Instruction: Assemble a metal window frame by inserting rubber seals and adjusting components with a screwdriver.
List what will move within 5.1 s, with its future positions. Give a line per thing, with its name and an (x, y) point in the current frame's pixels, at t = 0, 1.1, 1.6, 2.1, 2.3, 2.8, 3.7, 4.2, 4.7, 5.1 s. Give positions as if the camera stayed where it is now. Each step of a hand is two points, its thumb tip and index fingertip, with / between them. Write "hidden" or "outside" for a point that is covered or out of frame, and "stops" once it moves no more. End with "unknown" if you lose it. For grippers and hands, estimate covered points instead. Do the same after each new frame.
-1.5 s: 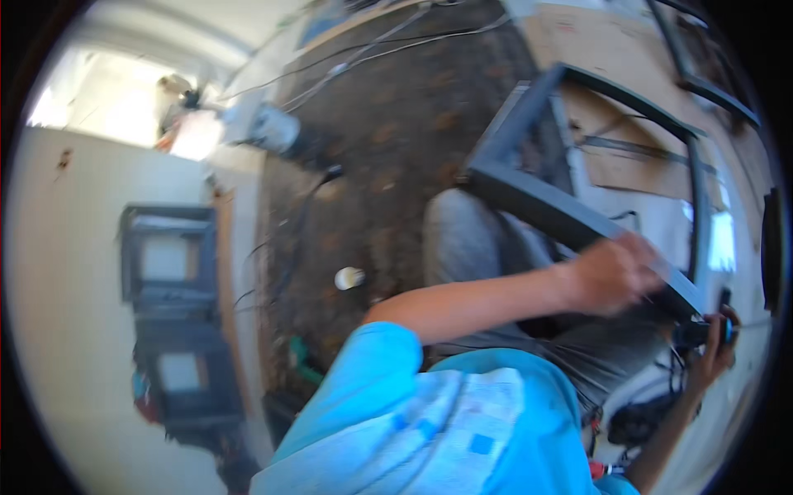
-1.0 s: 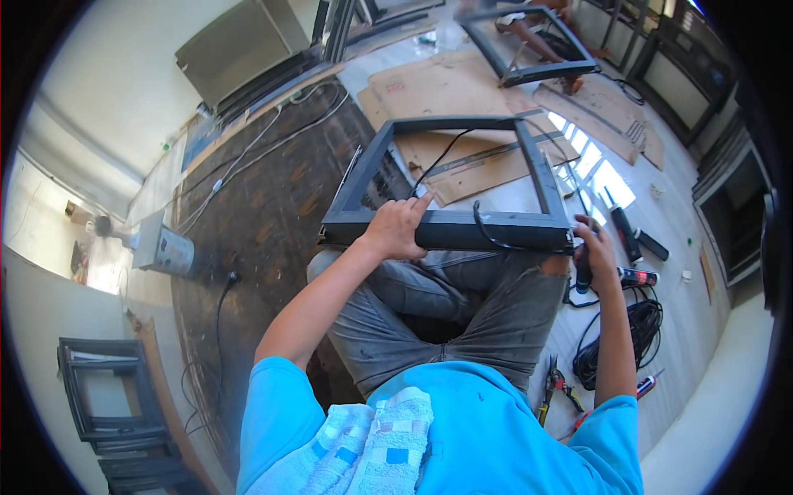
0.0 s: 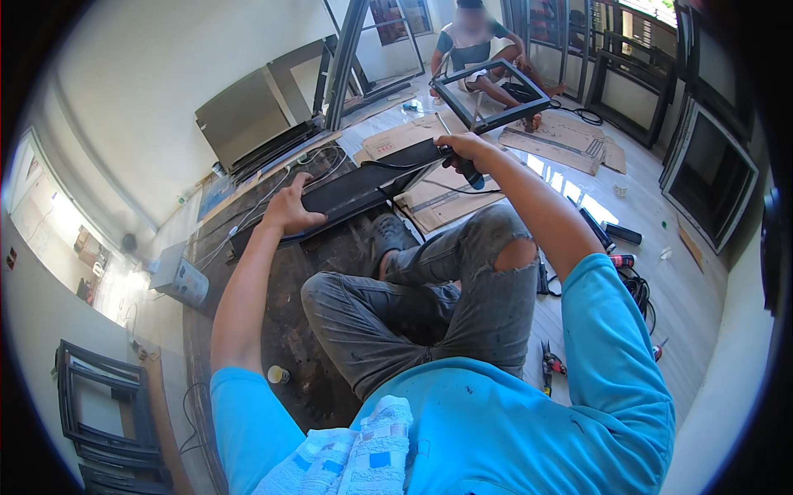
dark gray metal window frame: (347, 193) (332, 134) (335, 143) (379, 211) (391, 230) (395, 238) (400, 258) (407, 240) (444, 217) (449, 220)
blue and black screwdriver: (461, 158) (422, 119) (429, 110) (474, 185) (490, 202) (502, 210) (496, 234) (494, 220) (497, 221) (500, 217)
black rubber seal strip: (382, 165) (356, 110) (362, 117) (397, 184) (403, 202) (408, 212) (411, 222) (414, 213) (423, 202) (425, 202)
left hand: (320, 218)/(310, 176) (311, 158)/(302, 132) (316, 170)/(306, 137) (355, 244)/(341, 198) (367, 264)/(356, 215) (364, 283)/(353, 227) (382, 294)/(372, 248) (390, 276)/(385, 228) (446, 233)/(453, 223) (446, 235)/(453, 228)
right hand: (434, 140)/(442, 155) (400, 109)/(408, 99) (412, 109)/(415, 108) (458, 172)/(460, 170) (475, 190)/(478, 186) (490, 204)/(490, 204) (482, 227)/(483, 221) (480, 213)/(481, 211) stops

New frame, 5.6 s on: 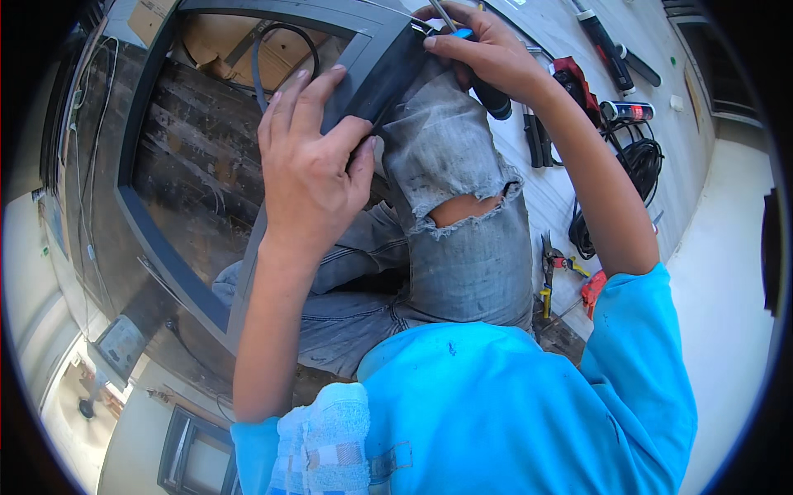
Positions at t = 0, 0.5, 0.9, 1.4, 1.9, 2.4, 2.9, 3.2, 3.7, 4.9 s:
dark gray metal window frame: (353, 99) (264, 236) (228, 251) hidden hidden hidden hidden hidden hidden (120, 460)
blue and black screwdriver: (468, 43) (468, 36) (413, 123) hidden hidden hidden hidden hidden hidden hidden
black rubber seal strip: (258, 74) (240, 116) (144, 247) hidden hidden hidden hidden hidden hidden (96, 443)
left hand: (358, 142)/(356, 126) (335, 169)/(333, 93) (241, 328)/(183, 267) unknown
right hand: (426, 42)/(416, 21) (426, 43)/(412, 20) (349, 181)/(308, 67) unknown

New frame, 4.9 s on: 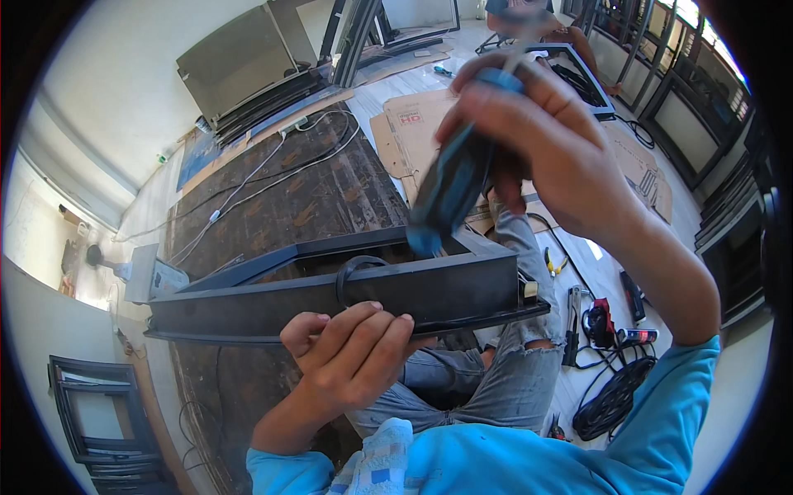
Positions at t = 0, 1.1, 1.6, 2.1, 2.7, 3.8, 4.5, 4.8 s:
dark gray metal window frame: (335, 297) (350, 288) (338, 339) (335, 299) (357, 275) (350, 314) (375, 305) (358, 307)
blue and black screwdriver: (477, 124) (556, 198) (467, 302) (450, 282) (426, 282) hidden (463, 312) (468, 280)
black rubber seal strip: (347, 272) (336, 268) (353, 326) (369, 272) hidden hidden (372, 314) (340, 308)
left hand: (423, 338)/(403, 327) (388, 324)/(389, 315) (375, 365)/(382, 362) (383, 305)/(387, 297) (392, 322)/(395, 309) (343, 265)/(346, 269) (378, 318)/(375, 309) (398, 313)/(400, 303)
right hand: (442, 154)/(437, 159) (523, 201)/(518, 195) (443, 270)/(440, 278) (433, 259)/(431, 266) (419, 269)/(423, 283) (405, 284)/(411, 284) (426, 270)/(439, 268) (458, 274)/(457, 267)

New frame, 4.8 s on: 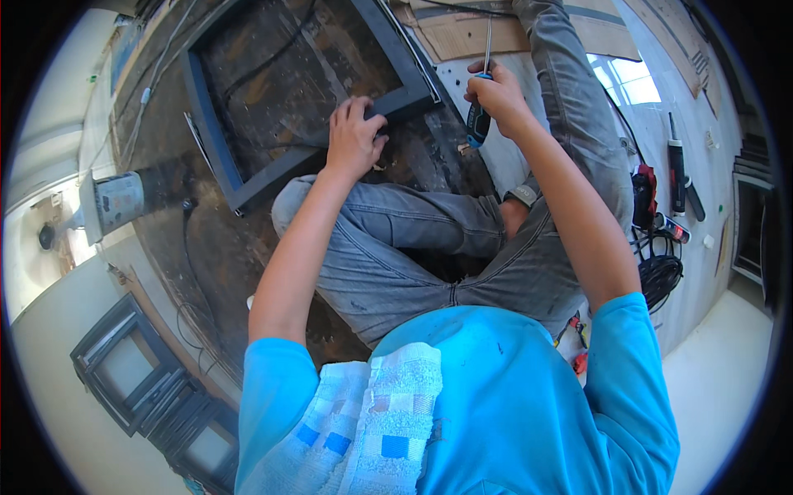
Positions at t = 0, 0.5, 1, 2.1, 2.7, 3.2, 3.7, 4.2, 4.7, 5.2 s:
dark gray metal window frame: (322, 139) (327, 142) (324, 145) (324, 141) (318, 144) (351, 123) (326, 177) (327, 173) (278, 227) (281, 231)
blue and black screwdriver: (481, 93) (459, 114) (430, 99) (426, 127) (445, 118) (454, 114) (440, 133) (442, 150) (412, 158) (387, 160)
black rubber seal strip: (297, 145) (305, 145) (307, 144) (307, 145) (301, 145) (271, 155) (323, 205) (260, 222) (264, 224) (270, 223)
left hand: (381, 139)/(382, 125) (384, 129)/(384, 123) (381, 127)/(383, 123) (377, 128)/(378, 125) (356, 141)/(370, 123) (338, 160)/(346, 137) (321, 218)/(320, 196) (340, 200)/(336, 191) (338, 202)/(335, 199) (343, 206)/(337, 203)
right hand: (467, 83)/(465, 74) (440, 120)/(443, 109) (401, 112)/(408, 86) (402, 136)/(399, 119) (424, 131)/(428, 117) (436, 125)/(438, 110) (421, 150)/(426, 132) (411, 180)/(403, 153) (354, 193)/(341, 172) (356, 194)/(342, 173)

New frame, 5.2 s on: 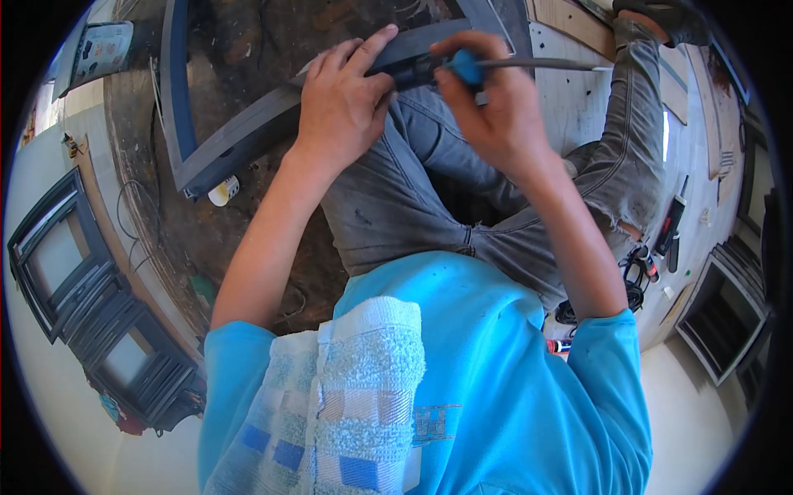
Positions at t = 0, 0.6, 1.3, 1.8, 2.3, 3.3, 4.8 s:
dark gray metal window frame: (297, 99) (290, 108) (289, 106) (288, 104) (287, 105) (293, 101) (272, 105)
blue and black screwdriver: (466, 68) (446, 79) (480, 61) (446, 75) (442, 78) (436, 94) (383, 89)
left hand: (388, 96)/(384, 89) (376, 96)/(373, 91) (373, 100)/(370, 93) (372, 98)/(371, 91) (371, 97)/(369, 93) (368, 98)/(362, 92) (345, 106)/(341, 100)
right hand: (442, 80)/(444, 49) (418, 85)/(419, 64) (443, 68)/(446, 40) (430, 79)/(427, 58) (411, 79)/(418, 54) (408, 111)/(406, 80) (361, 99)/(361, 75)

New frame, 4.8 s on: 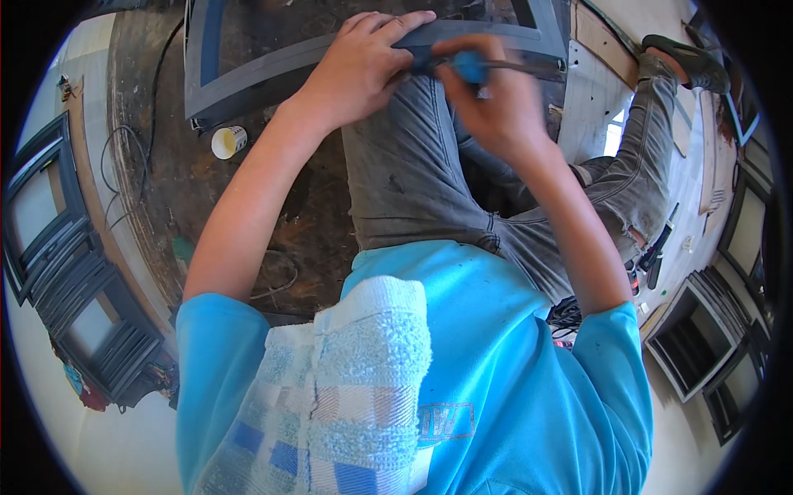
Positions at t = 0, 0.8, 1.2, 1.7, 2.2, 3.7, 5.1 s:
dark gray metal window frame: (325, 56) (322, 50) (391, 53) (394, 51) (375, 52) (382, 51) (476, 67)
blue and black screwdriver: (468, 66) (504, 61) (449, 69) (505, 58) (511, 63) (516, 54) (613, 103)
left hand: (400, 75)/(399, 68) (395, 73)/(398, 65) (379, 85)/(378, 80) (380, 80)/(380, 71) (360, 82)/(361, 73) (362, 78)/(359, 70) (393, 91)/(420, 78)
right hand: (442, 69)/(452, 46) (461, 56)/(477, 29) (427, 83)/(430, 57) (436, 53)/(455, 25) (443, 55)/(469, 19) (478, 58)/(490, 33) (579, 39)/(585, 49)

